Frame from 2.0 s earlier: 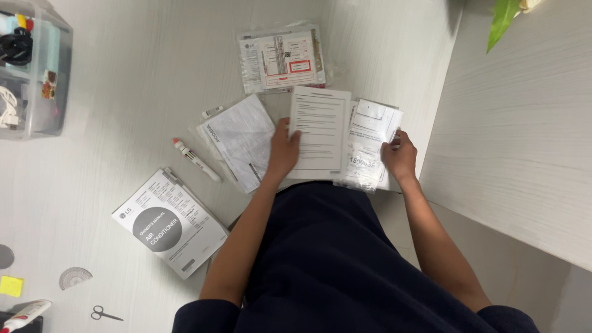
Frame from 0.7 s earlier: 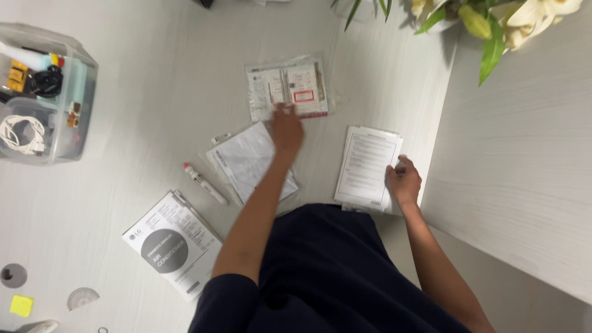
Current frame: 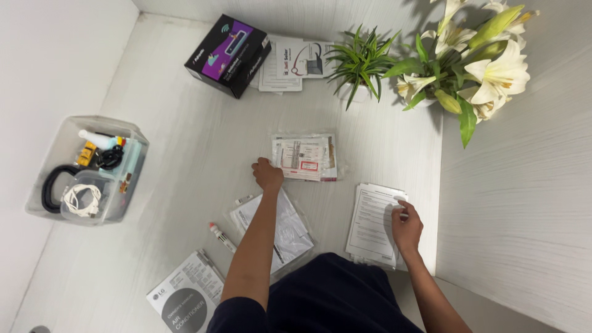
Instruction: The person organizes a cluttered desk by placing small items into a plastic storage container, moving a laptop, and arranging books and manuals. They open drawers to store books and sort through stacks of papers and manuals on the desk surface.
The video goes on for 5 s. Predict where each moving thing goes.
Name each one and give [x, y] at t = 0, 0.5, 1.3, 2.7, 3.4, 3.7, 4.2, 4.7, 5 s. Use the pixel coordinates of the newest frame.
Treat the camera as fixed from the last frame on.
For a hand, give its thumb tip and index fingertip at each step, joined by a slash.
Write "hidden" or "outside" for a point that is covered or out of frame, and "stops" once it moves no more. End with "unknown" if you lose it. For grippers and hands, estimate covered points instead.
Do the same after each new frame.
plastic-wrapped card with red label: [300, 158] [306, 166] [345, 228] [380, 226] [374, 226] [374, 226] hidden hidden hidden
plastic-wrapped LG leaflet: [305, 151] [305, 151] [305, 151] [305, 151] [305, 151] [301, 152] [347, 206] [368, 226] [379, 229]
left hand: [275, 171]/[267, 163] [285, 173]/[280, 162] [320, 214]/[326, 205] [363, 239]/[355, 220] [286, 174]/[270, 175] [281, 160]/[274, 156] [326, 184]/[327, 177] [348, 204]/[339, 189] [356, 224]/[351, 212]
right hand: [396, 209]/[399, 202] [373, 210]/[370, 199] [372, 225]/[382, 203] [399, 230]/[406, 218] [384, 216]/[391, 204] [376, 211]/[382, 199] [369, 202]/[373, 183] [383, 216]/[383, 204] [393, 219]/[401, 210]

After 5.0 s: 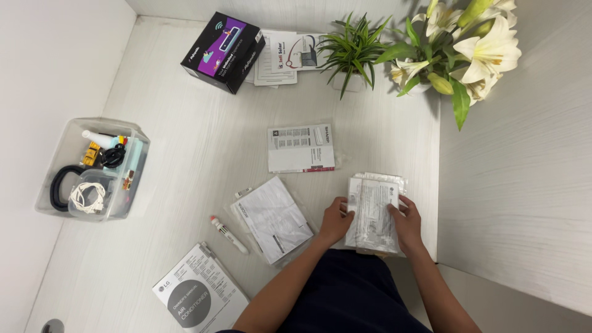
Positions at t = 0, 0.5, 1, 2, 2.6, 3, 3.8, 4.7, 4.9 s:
plastic-wrapped Sharp manual: [302, 148] [302, 148] [302, 148] [302, 148] [312, 144] [339, 142] [402, 203] [389, 208] [385, 210]
left hand: [353, 213]/[348, 201] [351, 216]/[350, 200] [356, 224]/[349, 210] [316, 187]/[315, 170] [309, 169]/[309, 162] [314, 166]/[313, 167] [351, 214]/[351, 198] [365, 226]/[354, 211] [368, 226]/[359, 218]
right hand: [390, 206]/[398, 197] [392, 218]/[404, 197] [393, 218]/[401, 200] [400, 215]/[413, 200] [406, 219]/[417, 204] [404, 206]/[411, 197] [408, 218]/[411, 200] [399, 217]/[412, 206] [396, 213]/[409, 206]

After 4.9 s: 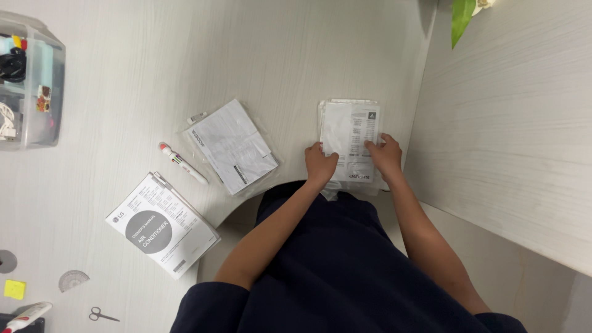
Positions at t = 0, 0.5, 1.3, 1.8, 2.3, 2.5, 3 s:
plastic-wrapped Sharp manual: [351, 143] [343, 147] [316, 139] [326, 156] [303, 155] [271, 168] [237, 155]
left hand: [335, 156]/[327, 148] [321, 154]/[312, 145] [289, 158]/[284, 147] [289, 167]/[288, 158] [280, 177]/[266, 165] [253, 186]/[235, 177] [233, 175]/[209, 169]
right hand: [366, 143]/[380, 136] [349, 149]/[356, 144] [326, 146]/[327, 130] [326, 157]/[328, 145] [310, 166]/[313, 148] [278, 177]/[277, 156] [242, 157]/[247, 139]

